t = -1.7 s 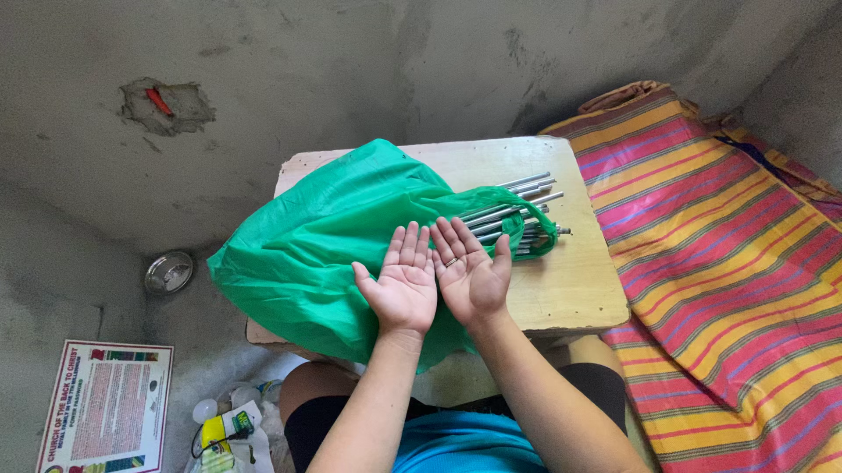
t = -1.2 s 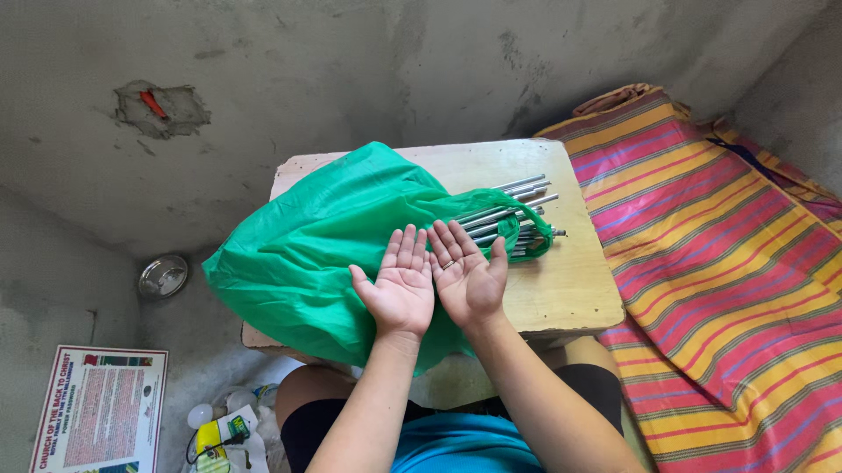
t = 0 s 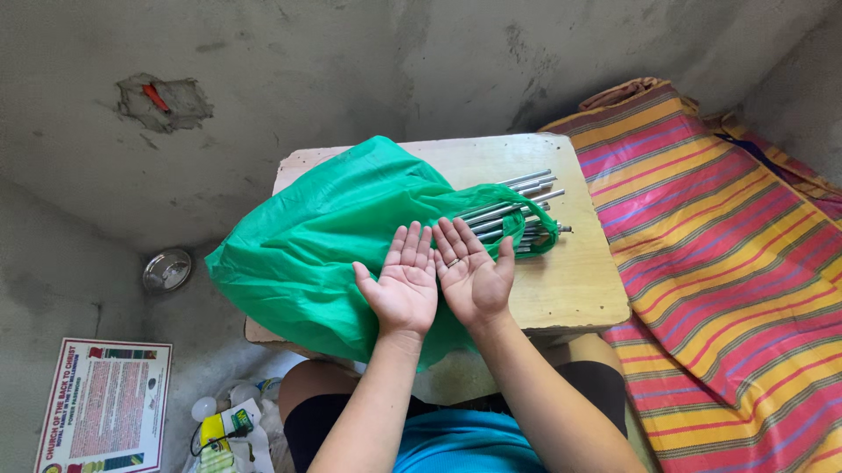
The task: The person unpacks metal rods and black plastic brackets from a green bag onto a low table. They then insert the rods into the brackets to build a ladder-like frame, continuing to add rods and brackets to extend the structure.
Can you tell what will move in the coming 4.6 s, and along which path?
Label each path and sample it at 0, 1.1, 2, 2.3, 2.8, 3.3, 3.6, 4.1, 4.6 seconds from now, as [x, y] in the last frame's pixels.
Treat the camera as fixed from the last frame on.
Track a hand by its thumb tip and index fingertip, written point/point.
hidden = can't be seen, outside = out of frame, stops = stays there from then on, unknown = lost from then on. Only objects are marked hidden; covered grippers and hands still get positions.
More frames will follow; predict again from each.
left hand: [353, 262]/[406, 225] [432, 267]/[426, 221] [334, 263]/[388, 218] [333, 265]/[386, 221] [335, 261]/[388, 219] [441, 267]/[427, 212] [437, 270]/[425, 216] [439, 260]/[416, 212] [340, 224]/[400, 202]
right hand: [511, 235]/[455, 218] [435, 270]/[437, 217] [536, 232]/[471, 211] [531, 238]/[463, 217] [530, 234]/[460, 215] [438, 278]/[435, 218] [435, 277]/[432, 219] [442, 265]/[442, 211] [522, 220]/[463, 201]

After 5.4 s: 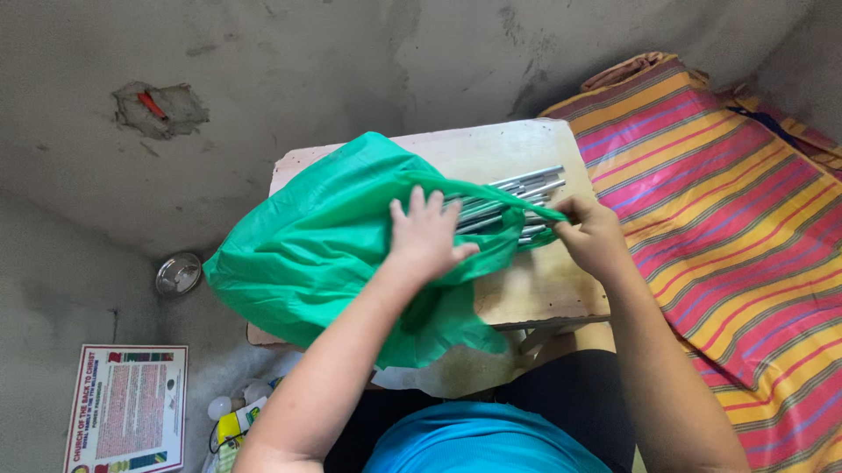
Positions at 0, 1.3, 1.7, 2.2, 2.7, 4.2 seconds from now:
bundle of metal rods in green wrap: [489, 213] [518, 227] [508, 230] [502, 229] [518, 234] [475, 278]
left hand: [479, 251]/[457, 197] [507, 262]/[493, 231] [489, 259]/[493, 228] [480, 251]/[489, 224] [515, 274]/[513, 233] [457, 307]/[461, 232]
right hand: [555, 222]/[552, 212] [582, 201]/[582, 189] [581, 215]/[577, 204] [568, 230]/[574, 217] [551, 236]/[551, 219] [522, 197]/[521, 153]

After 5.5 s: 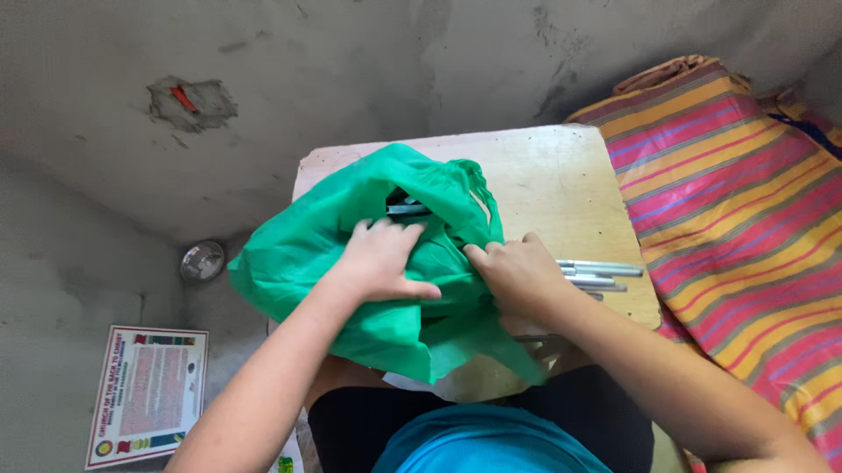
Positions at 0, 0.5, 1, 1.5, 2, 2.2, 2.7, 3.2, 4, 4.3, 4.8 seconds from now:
large green bag: [353, 260] [357, 258] [355, 256] [359, 253] [363, 235] [362, 231] [353, 252] [353, 252] [353, 252] [353, 252] [346, 257]
bundle of metal rods in green wrap: [507, 282] [497, 279] [510, 273] [510, 273] [500, 256] [507, 256] [520, 269] [516, 272] [512, 236] [500, 193] [491, 193]
left hand: [431, 294]/[416, 232] [455, 277]/[455, 268] [453, 318]/[458, 253] [450, 278]/[453, 263] [369, 275]/[358, 192] [350, 279]/[346, 198] [470, 325]/[482, 220] [474, 297]/[492, 254] [471, 269]/[475, 217] [461, 239]/[461, 176] [460, 249]/[468, 184]
right hand: [499, 293]/[474, 255] [492, 311]/[481, 246] [485, 248]/[475, 233] [477, 315]/[475, 249] [506, 245]/[489, 233] [534, 236]/[517, 227] [550, 331]/[533, 229] [550, 313]/[546, 263] [521, 308]/[525, 295] [469, 297]/[470, 273] [496, 292]/[489, 274]

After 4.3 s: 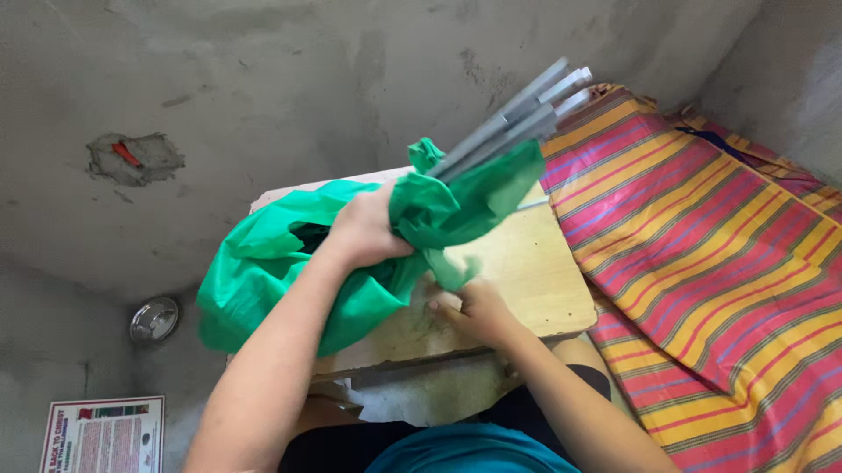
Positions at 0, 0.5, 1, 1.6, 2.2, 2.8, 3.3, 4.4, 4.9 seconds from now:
large green bag: [300, 269] [311, 273] [318, 274] [323, 275] [336, 283] [325, 298] [311, 300] [294, 303] [296, 295]
bundle of metal rods in green wrap: [441, 200] [431, 198] [461, 196] [535, 199] [636, 161] [650, 162] [509, 203] [510, 225] [508, 228]
single long metal rod: [529, 204] [529, 204] [529, 204] [529, 204] [529, 204] [529, 204] [529, 204] [529, 204] [376, 300]
left hand: [416, 248]/[411, 193] [415, 255]/[416, 198] [436, 255]/[433, 185] [419, 313]/[375, 207] [315, 356]/[328, 292] [399, 318]/[410, 243] [348, 269]/[357, 263] [348, 294]/[346, 280] [354, 205]/[352, 201]
right hand: [432, 303]/[430, 281] [455, 296]/[447, 280] [461, 263]/[449, 213] [504, 210]/[497, 188] [710, 129]/[686, 129] [664, 61]/[640, 56] [483, 192]/[475, 178] [437, 240]/[432, 214] [417, 333]/[419, 289]

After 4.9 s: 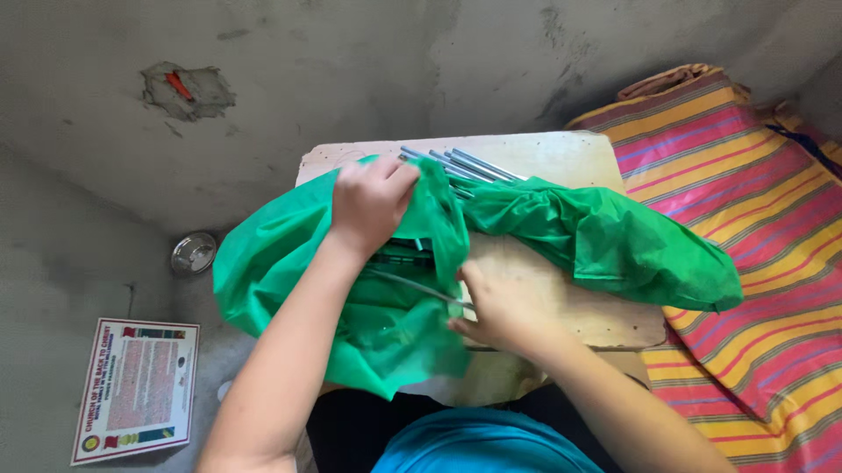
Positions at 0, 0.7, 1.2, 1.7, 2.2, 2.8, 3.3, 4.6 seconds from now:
large green bag: [345, 273] [349, 272] [364, 269] [351, 296] [353, 276] [348, 276] [350, 268] [364, 268]
single long metal rod: [428, 290] [361, 269] [437, 323] stops
bunch of black plastic brackets: [405, 254] [405, 254] [405, 254] [385, 268] [405, 251] [403, 262] [402, 264] [416, 268]
left hand: [414, 180]/[414, 177] [372, 232]/[368, 216] [341, 230]/[347, 208] [373, 274]/[367, 224] [416, 252]/[394, 204] [404, 248]/[405, 205] [403, 255]/[411, 198] [416, 235]/[389, 216]
right hand: [458, 324]/[466, 278] [404, 288]/[392, 277] [435, 195]/[417, 185] [439, 226]/[443, 219] [437, 218]/[437, 204] [443, 211]/[441, 204] [445, 213]/[438, 205] [447, 240]/[432, 219]

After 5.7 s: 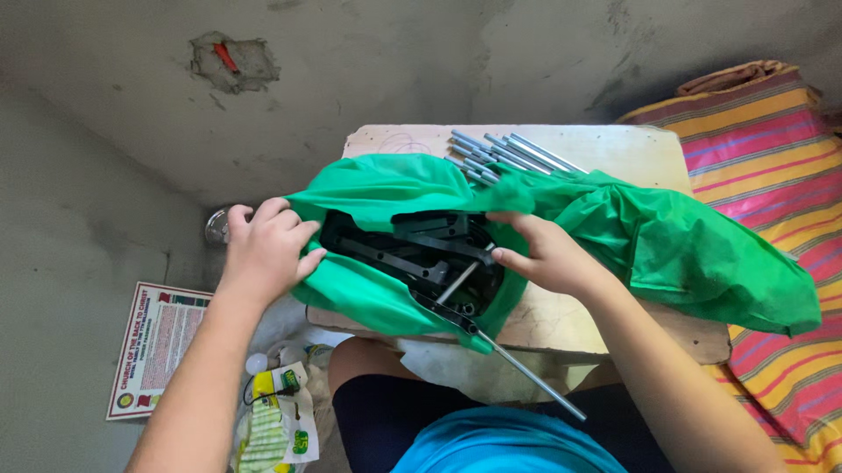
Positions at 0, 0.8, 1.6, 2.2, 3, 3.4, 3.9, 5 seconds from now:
large green bag: [401, 243] [395, 244] [406, 240] [406, 225] [411, 223] [407, 227] [424, 220] [410, 216]
bunch of black plastic brackets: [421, 260] [396, 262] [413, 264] [420, 256] [413, 264] [420, 258] [414, 244] [419, 245]
left hand: [323, 255]/[316, 229] [292, 227]/[307, 194] [322, 246]/[310, 222] [306, 248]/[319, 227] [310, 258]/[306, 250] [336, 229]/[322, 198] [357, 186]/[354, 178] [313, 263]/[309, 237]
right hand: [495, 253]/[491, 216] [455, 271]/[439, 237] [479, 261]/[462, 222] [448, 294]/[429, 265] [460, 286]/[444, 266] [457, 282]/[445, 253] [455, 286]/[436, 253] [464, 277]/[445, 243]

